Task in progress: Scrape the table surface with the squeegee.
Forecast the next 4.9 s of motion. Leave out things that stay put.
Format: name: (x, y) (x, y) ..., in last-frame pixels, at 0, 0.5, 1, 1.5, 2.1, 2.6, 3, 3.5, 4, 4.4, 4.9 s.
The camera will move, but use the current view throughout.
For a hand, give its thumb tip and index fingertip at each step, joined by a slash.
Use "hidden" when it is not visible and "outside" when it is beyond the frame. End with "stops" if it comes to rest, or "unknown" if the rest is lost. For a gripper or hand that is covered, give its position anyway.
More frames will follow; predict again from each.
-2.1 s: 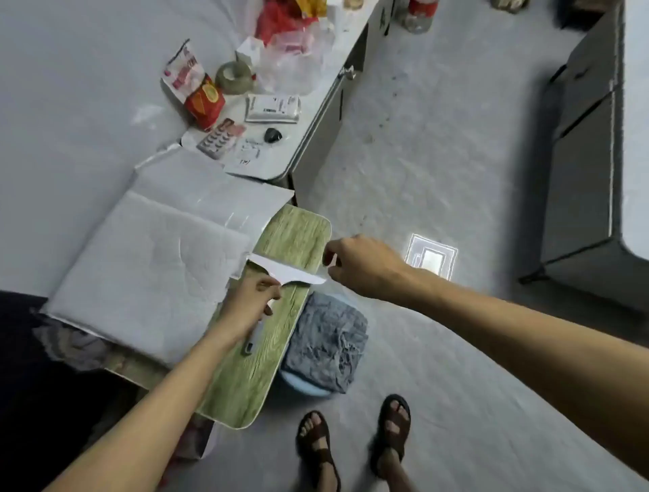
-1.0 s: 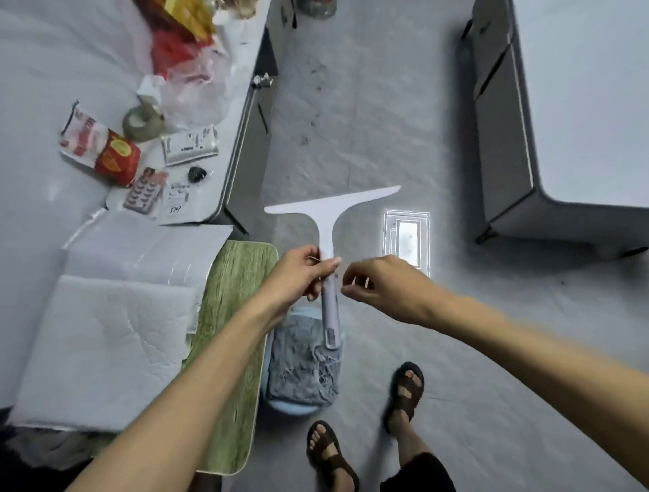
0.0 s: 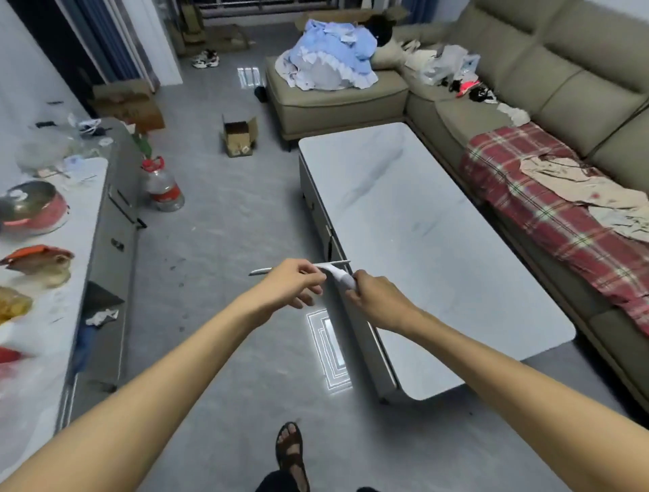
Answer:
white squeegee: (335, 271) (370, 157) (359, 110) (376, 93) (400, 108) (393, 114) (405, 112) (392, 125) (396, 113) (381, 125) (388, 114)
left hand: (325, 266)/(325, 272) (350, 150)/(347, 152) (333, 99)/(338, 97) (343, 86)/(346, 85) (353, 129)/(356, 127) (356, 131)/(359, 130) (355, 129)/(358, 130) (354, 130)/(357, 131) (353, 130)/(356, 131) (351, 125)/(355, 124) (346, 118)/(346, 120)
right hand: (353, 281)/(354, 284) (381, 165)/(381, 176) (371, 120)/(370, 116) (379, 96)/(377, 103) (401, 115)/(398, 114) (390, 122)/(393, 121) (405, 119)/(404, 119) (390, 129)/(392, 132) (392, 122)/(394, 122) (382, 131)/(385, 130) (384, 121)/(389, 121)

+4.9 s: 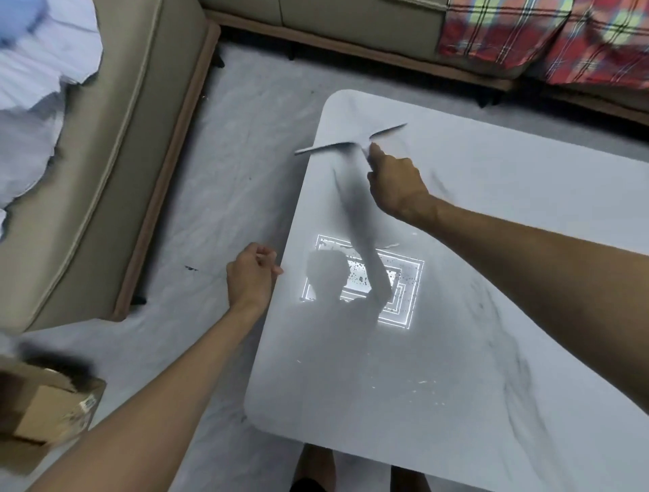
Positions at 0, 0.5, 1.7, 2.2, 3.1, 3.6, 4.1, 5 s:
white squeegee: (361, 141) (417, 267) (317, 336) (376, 380) (364, 410) (308, 462) (463, 429) (349, 425)
left hand: (268, 255)/(272, 257) (290, 294)/(283, 270) (258, 326)/(251, 301) (280, 408)/(267, 383) (260, 439)/(262, 436) (265, 446)/(254, 405) (331, 440)/(321, 392) (298, 408)/(297, 410)
right hand: (377, 175)/(374, 155) (465, 290)/(437, 263) (366, 351)/(343, 327) (430, 387)/(402, 367) (425, 415)/(398, 394) (347, 460)/(328, 439) (531, 442)/(504, 419) (388, 409)/(366, 395)

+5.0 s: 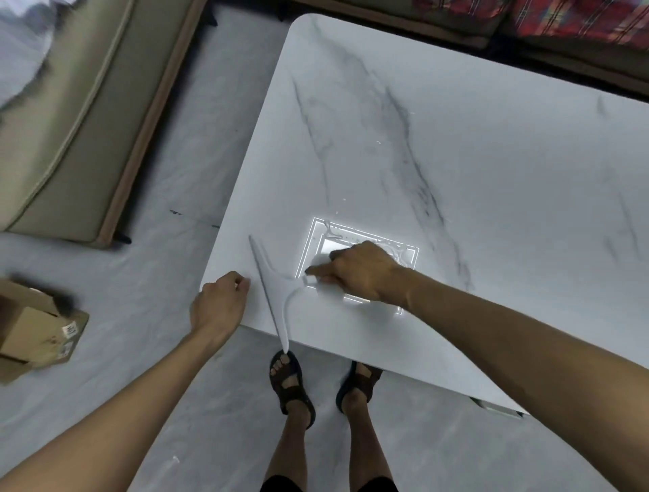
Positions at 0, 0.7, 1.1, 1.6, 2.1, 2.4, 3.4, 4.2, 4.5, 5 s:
white squeegee: (284, 287) (446, 237) (281, 255) (401, 177) (403, 55) (402, 58) (493, 75) (545, 53) (539, 120) (576, 67)
left hand: (241, 276)/(243, 285) (295, 249)/(301, 264) (241, 232)/(231, 216) (299, 202)/(295, 173) (322, 183)/(321, 170) (335, 177)/(334, 165) (369, 166)/(375, 161) (391, 174)/(390, 167) (391, 175)/(390, 168) (390, 179)/(388, 172)
right hand: (320, 273)/(304, 267) (495, 238)/(473, 229) (318, 236)/(299, 234) (457, 177)/(437, 170) (436, 64)/(428, 61) (433, 78)/(419, 66) (525, 107)/(516, 84) (551, 89)/(551, 73) (566, 162)/(556, 137) (587, 101)/(576, 91)

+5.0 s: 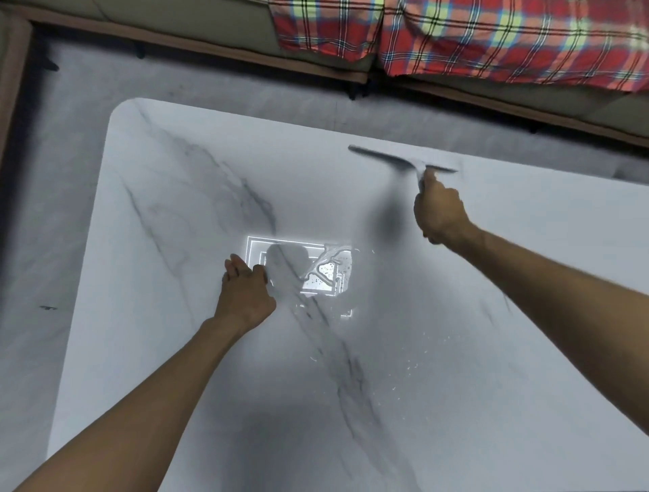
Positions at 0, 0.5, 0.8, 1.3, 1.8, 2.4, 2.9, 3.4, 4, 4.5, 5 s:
white squeegee: (418, 163) (396, 182) (336, 174) (423, 288) (247, 357) (375, 345) (263, 432) (307, 451) outside (380, 484) outside
left hand: (258, 291)/(259, 275) (256, 298)/(258, 280) (250, 319)/(249, 303) (270, 353)/(266, 330) (189, 361)/(191, 350) (245, 385)/(245, 353) (182, 412)/(180, 382) (222, 457)/(219, 418) outside/(216, 468) outside/(262, 469) outside
right hand: (432, 202)/(424, 184) (404, 206)/(403, 193) (352, 207)/(349, 185) (478, 318)/(455, 292) (295, 356)/(269, 338) (431, 363)/(410, 340) (311, 445)/(290, 418) (365, 453)/(336, 439) outside/(318, 488) (441, 488)/(415, 467) outside

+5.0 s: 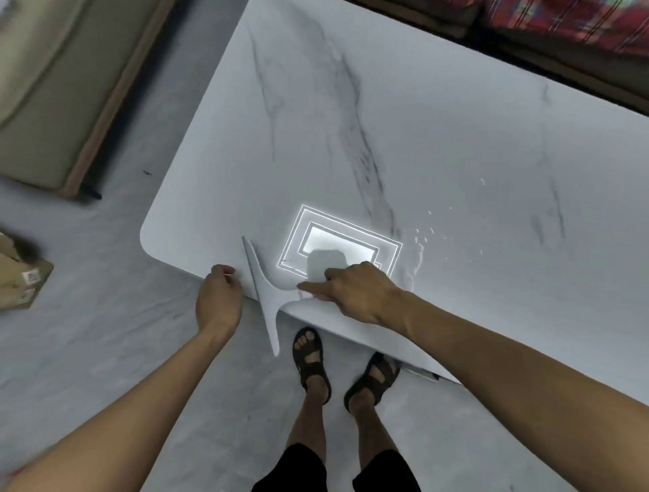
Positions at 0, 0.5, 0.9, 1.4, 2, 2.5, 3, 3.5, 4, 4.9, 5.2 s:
white squeegee: (276, 296) (343, 258) (483, 283) (390, 344) (504, 358) (357, 326) (502, 271) (522, 291) (320, 310) (581, 356) (616, 321)
left hand: (229, 280)/(230, 270) (272, 289)/(272, 262) (337, 303)/(335, 275) (347, 336)/(344, 304) (388, 351)/(381, 326) (323, 325)/(308, 296) (383, 304)/(386, 287) (374, 293)/(376, 282) (280, 314)/(272, 287) (451, 344)/(442, 317) (481, 314)/(474, 297)
right hand: (328, 289)/(300, 279) (399, 268)/(381, 255) (538, 307)/(519, 293) (434, 361)/(410, 334) (562, 370)/(547, 360) (392, 312)/(395, 304) (553, 286)/(555, 290) (569, 308)/(570, 316) (358, 310)/(358, 304) (639, 369)/(625, 365) outside

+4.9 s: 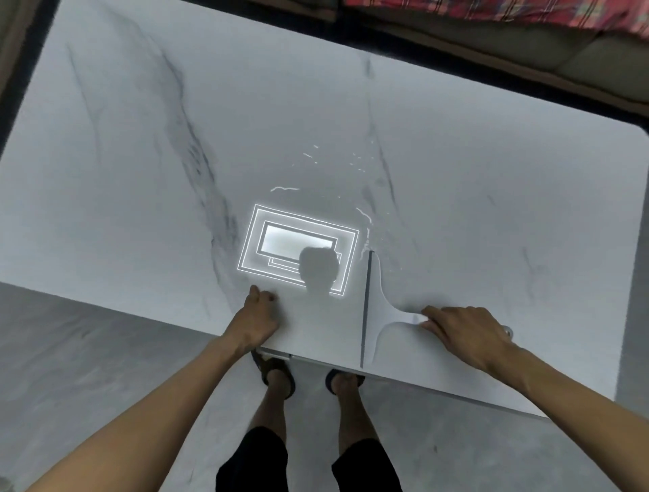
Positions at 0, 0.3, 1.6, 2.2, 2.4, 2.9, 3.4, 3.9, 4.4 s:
white squeegee: (386, 313) (396, 276) (393, 116) (383, 103) (372, 89) (297, 111) (418, 156) (352, 36) (264, 138)
left hand: (272, 320)/(273, 296) (282, 287)/(284, 272) (266, 165)/(257, 168) (266, 172)/(254, 168) (243, 167)/(247, 169) (232, 193)/(231, 187) (263, 213)/(260, 203) (236, 196)/(232, 190) (218, 196)/(217, 194)
right hand: (424, 318)/(426, 316) (440, 282)/(444, 284) (414, 130)/(412, 115) (388, 142)/(394, 120) (378, 114)/(387, 91) (325, 148)/(315, 119) (461, 175)/(444, 155) (356, 66)/(362, 47) (307, 171)/(290, 143)

